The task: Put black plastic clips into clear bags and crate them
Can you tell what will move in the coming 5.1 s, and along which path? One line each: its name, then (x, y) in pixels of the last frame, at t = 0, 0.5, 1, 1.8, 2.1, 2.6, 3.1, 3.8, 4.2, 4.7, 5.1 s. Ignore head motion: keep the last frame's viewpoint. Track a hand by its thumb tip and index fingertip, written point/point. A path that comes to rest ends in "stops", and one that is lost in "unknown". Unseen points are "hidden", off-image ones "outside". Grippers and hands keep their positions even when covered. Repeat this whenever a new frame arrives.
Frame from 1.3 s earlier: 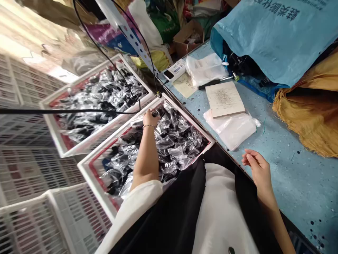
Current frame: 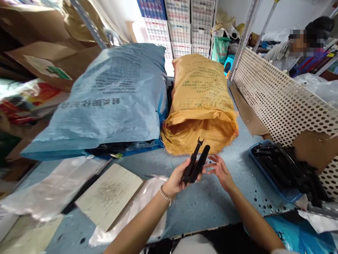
black plastic clip: (195, 162) (195, 190) (187, 191) (196, 192) (187, 184) (195, 181) (187, 181) (201, 183) (202, 184) (202, 187) (202, 187)
black plastic clip: hidden hidden hidden hidden hidden hidden hidden hidden (158, 220) (161, 244) (167, 214)
left hand: (193, 156)/(205, 165) (202, 186)/(200, 182) (192, 177)/(196, 174) (202, 208)/(191, 183) (196, 194)/(191, 177) (199, 189)/(193, 177) (196, 178)/(197, 176) (154, 144)/(156, 144) (160, 198)/(164, 181) (186, 197)/(186, 181) (180, 179)/(186, 180)
right hand: (215, 167)/(211, 156) (203, 179)/(202, 172) (190, 211)/(198, 204) (194, 197)/(201, 214) (192, 203)/(203, 218) (197, 195)/(201, 213) (193, 198)/(199, 209) (206, 191)/(208, 194) (187, 193)/(181, 178) (190, 177)/(195, 183) (186, 214)/(194, 210)

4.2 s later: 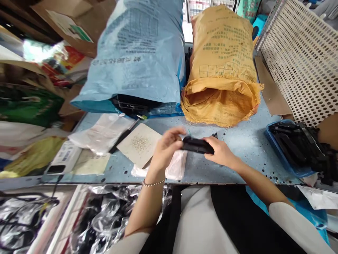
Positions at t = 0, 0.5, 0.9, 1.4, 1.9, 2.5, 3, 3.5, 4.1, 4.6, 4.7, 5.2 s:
black plastic clip: (198, 145) (202, 158) (198, 150) (201, 165) stops
black plastic clip: hidden hidden hidden hidden (193, 134) (198, 144) (198, 168) stops
black plastic clip: hidden hidden hidden hidden hidden hidden hidden hidden (193, 132) (218, 149) (223, 155) (214, 157)
left hand: (186, 146)/(188, 136) (207, 151)/(204, 142) (200, 139)/(203, 142) (152, 106)/(155, 108) (196, 141)/(190, 130) (201, 138)/(198, 129) (187, 134)/(190, 130) (151, 96)/(147, 91) (200, 139)/(191, 128) (222, 159)/(212, 135) (217, 154)/(219, 137) (218, 160)/(219, 147)
right hand: (204, 152)/(200, 140) (210, 137)/(213, 145) (202, 167)/(209, 166) (211, 159)/(215, 163) (202, 136)/(204, 138) (200, 165)/(206, 168) (207, 156)/(203, 149) (213, 152)/(210, 148) (197, 148)/(198, 132) (221, 142)/(218, 130) (225, 137)/(213, 134) (223, 149)/(221, 145)

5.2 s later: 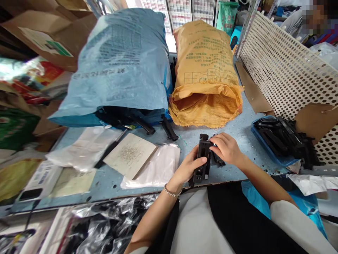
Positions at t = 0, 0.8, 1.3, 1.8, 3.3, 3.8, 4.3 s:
black plastic clip: (203, 157) (187, 151) (189, 155) (189, 153) hidden (202, 158) (202, 158)
black plastic clip: (168, 128) (168, 128) (168, 128) (168, 128) (200, 155) (192, 148) (185, 175)
left hand: (206, 158)/(207, 147) (192, 147)/(192, 147) unknown
right hand: (210, 148)/(208, 144) (197, 163)/(200, 172) (194, 167)/(201, 178) (195, 167)/(197, 172) (207, 146)/(206, 141) (201, 151)/(203, 156) (194, 191)/(201, 198)

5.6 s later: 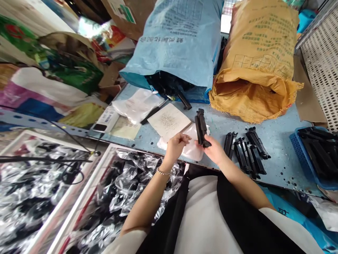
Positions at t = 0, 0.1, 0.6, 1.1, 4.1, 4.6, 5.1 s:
black plastic clip: (230, 145) (230, 145) (230, 145) (230, 145) (230, 145) (230, 145) (223, 144)
black plastic clip: (202, 128) (205, 130) (198, 140) (149, 168) hidden hidden hidden
clear plastic bag: (192, 143) (191, 141) (197, 136) (152, 163) hidden hidden hidden
left hand: (187, 140)/(187, 141) (182, 141)/(188, 141) (195, 158)/(205, 148) (167, 187)/(171, 176) unknown
right hand: (207, 135)/(201, 138) (206, 139)/(203, 141) (204, 145)/(201, 154) (168, 185)/(167, 183) unknown

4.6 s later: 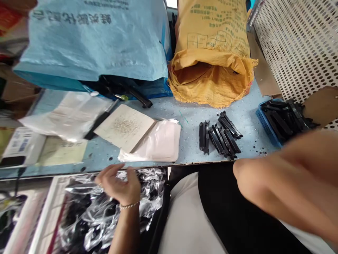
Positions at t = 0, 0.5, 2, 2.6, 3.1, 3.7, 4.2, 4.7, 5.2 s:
black plastic clip: (218, 140) (218, 140) (218, 140) (218, 140) (207, 143) (197, 139) (193, 131) (175, 141) (177, 149)
black plastic clip: (204, 137) (197, 136) (171, 151) (160, 144) (135, 181) hidden hidden hidden hidden
clear plastic bag: hidden (166, 139) (161, 141) (156, 143) (136, 180) hidden hidden hidden hidden

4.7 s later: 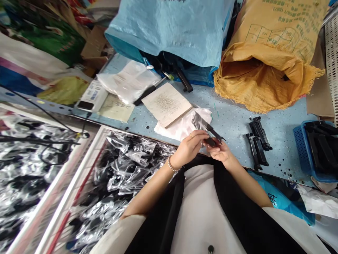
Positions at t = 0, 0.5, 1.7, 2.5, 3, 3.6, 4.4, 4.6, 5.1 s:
black plastic clip: (261, 133) (261, 133) (261, 133) (261, 133) (261, 133) (261, 133) (261, 133) (261, 133) (256, 127)
black plastic clip: (257, 152) (257, 152) (252, 148) (219, 137) (213, 135) (211, 136) (188, 139) hidden hidden
black plastic clip: (208, 131) (212, 140) hidden hidden hidden hidden hidden hidden hidden
clear plastic bag: (194, 123) (204, 126) hidden hidden hidden hidden hidden hidden hidden
clear plastic bag: hidden hidden (194, 128) (196, 127) (195, 127) (192, 128) (189, 134) (160, 168) hidden
left hand: (196, 139)/(205, 135) (200, 150)/(213, 140) (190, 138)/(189, 139) (196, 127)/(190, 129) (197, 128)/(189, 129) (180, 124)/(187, 121) (196, 169)/(204, 157) (166, 163)/(167, 162) (178, 158)/(178, 157)

